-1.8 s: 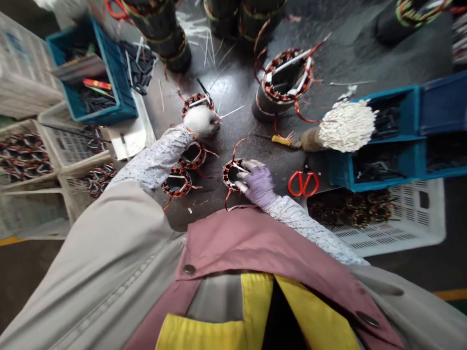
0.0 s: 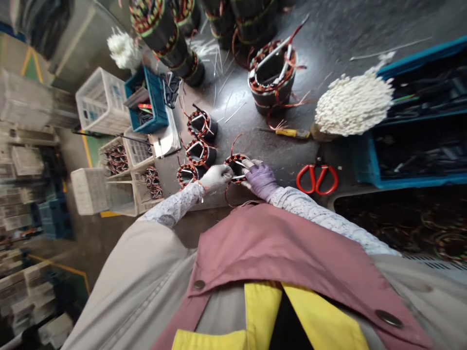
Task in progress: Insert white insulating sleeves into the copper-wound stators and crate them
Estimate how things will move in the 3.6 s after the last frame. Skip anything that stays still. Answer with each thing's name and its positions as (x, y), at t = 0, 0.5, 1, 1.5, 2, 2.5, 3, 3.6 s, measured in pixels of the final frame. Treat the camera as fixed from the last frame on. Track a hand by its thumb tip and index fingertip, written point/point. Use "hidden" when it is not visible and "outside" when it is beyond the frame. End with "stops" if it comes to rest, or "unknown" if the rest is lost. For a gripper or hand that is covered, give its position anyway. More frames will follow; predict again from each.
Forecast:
copper-wound stator: (238, 168) (238, 167) (233, 170) (235, 179) (210, 173) (207, 167) stops
copper-wound stator: (272, 68) (272, 68) (272, 68) (272, 68) (272, 68) (264, 68) (240, 140) (246, 164)
copper-wound stator: (271, 101) (271, 101) (271, 101) (271, 101) (271, 101) (265, 101) (249, 148) (255, 166)
left hand: (229, 175)/(231, 175) (231, 180)/(230, 181) (230, 185)/(228, 185) (239, 176)/(240, 178) (228, 190)/(232, 190) (241, 108)/(245, 110) (234, 132)/(234, 134) (248, 164)/(249, 164)
right hand: (242, 181)/(241, 171) (242, 182)/(240, 171) (240, 183)/(239, 176) (244, 181)/(242, 171) (212, 159)/(213, 162) (248, 117)/(250, 121) (255, 177)/(252, 172) (406, 143)/(402, 142)

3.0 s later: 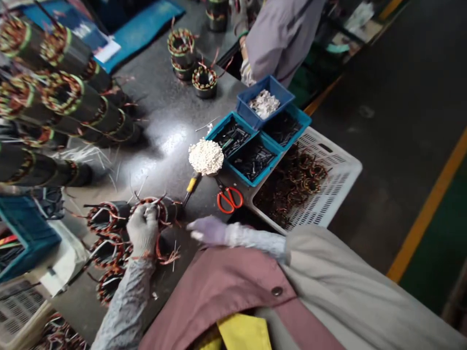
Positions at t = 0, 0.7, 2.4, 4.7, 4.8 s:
copper-wound stator: (153, 214) (171, 230) (167, 229) stops
copper-wound stator: (172, 211) (184, 221) stops
left hand: (148, 208)/(152, 208) (178, 224)/(181, 223) (169, 224)/(173, 223) (156, 235)/(160, 230) (157, 235)/(160, 233)
right hand: (192, 230)/(189, 227) (249, 159)/(249, 158) (246, 160)/(249, 159) (225, 175)/(223, 175) (210, 215)/(206, 212)

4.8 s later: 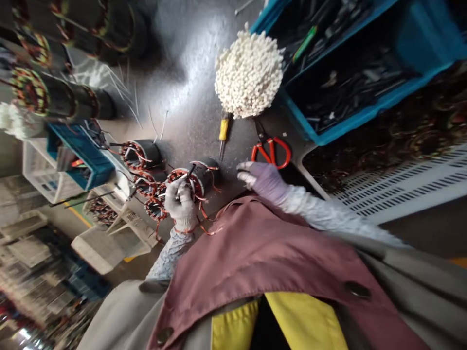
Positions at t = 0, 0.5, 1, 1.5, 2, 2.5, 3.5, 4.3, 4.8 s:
left hand: (181, 183)/(185, 179) (194, 191)/(197, 188) (195, 185)/(198, 180) (200, 182)/(204, 175) (206, 182)/(210, 174) (204, 180)/(208, 170) (185, 182)/(181, 178) (199, 194)/(201, 185) (184, 186)/(187, 190)
right hand: (239, 169)/(235, 165) (226, 175)/(226, 178) (215, 165)/(222, 169) (229, 169)/(227, 167) (227, 173)/(233, 174) (218, 168)/(225, 175) (210, 183)/(194, 173) (209, 181)/(194, 172) (203, 177)/(195, 171)

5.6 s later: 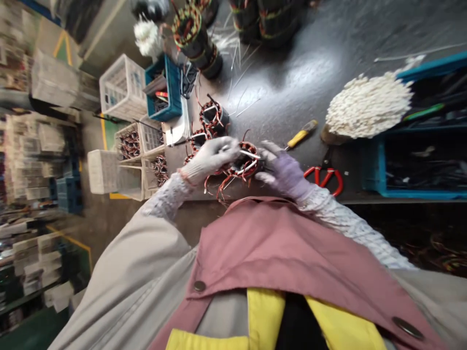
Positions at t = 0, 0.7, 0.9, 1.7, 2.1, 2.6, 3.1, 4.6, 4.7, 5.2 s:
copper-wound stator: (242, 159) (240, 113) (238, 114) (235, 120) stops
copper-wound stator: hidden (254, 164) (255, 165) (251, 163) (260, 162) (261, 162) (261, 163) (242, 156) stops
left hand: (250, 165)/(247, 169) (246, 125)/(248, 126) unknown
right hand: (255, 167)/(253, 149) (263, 166)/(264, 164) (248, 179)/(252, 172) (259, 175)/(256, 163) (253, 153)/(259, 155) (267, 157)/(267, 156) (260, 170)/(262, 155) (372, 180)/(360, 180) (403, 187)/(383, 189) outside/(455, 200)

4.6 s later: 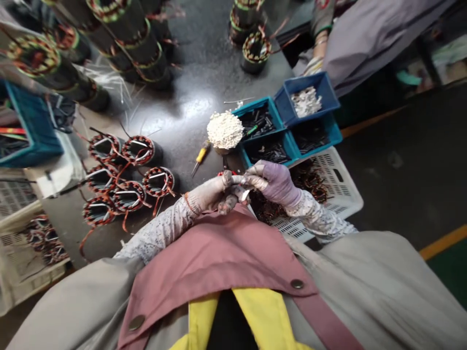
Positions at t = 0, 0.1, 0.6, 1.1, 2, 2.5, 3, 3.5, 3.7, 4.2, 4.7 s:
left hand: (238, 175)/(253, 192) (247, 166)/(259, 182) (257, 161)/(254, 158) (226, 181)/(222, 180) (194, 198)/(197, 190) (179, 230)/(188, 211) (158, 243)/(171, 234) (149, 243)/(159, 234) (143, 241)/(153, 233) (135, 239)/(152, 233) (127, 244)/(147, 235)
right hand: (243, 174)/(241, 176) (253, 174)/(251, 177) (276, 168)/(274, 173) (311, 91)/(313, 93) (269, 120)/(271, 114) (161, 192)/(177, 194) (179, 176)/(184, 173) (146, 134)/(149, 133) (159, 137)/(161, 135) (142, 134)/(147, 132) (121, 137)/(122, 134)

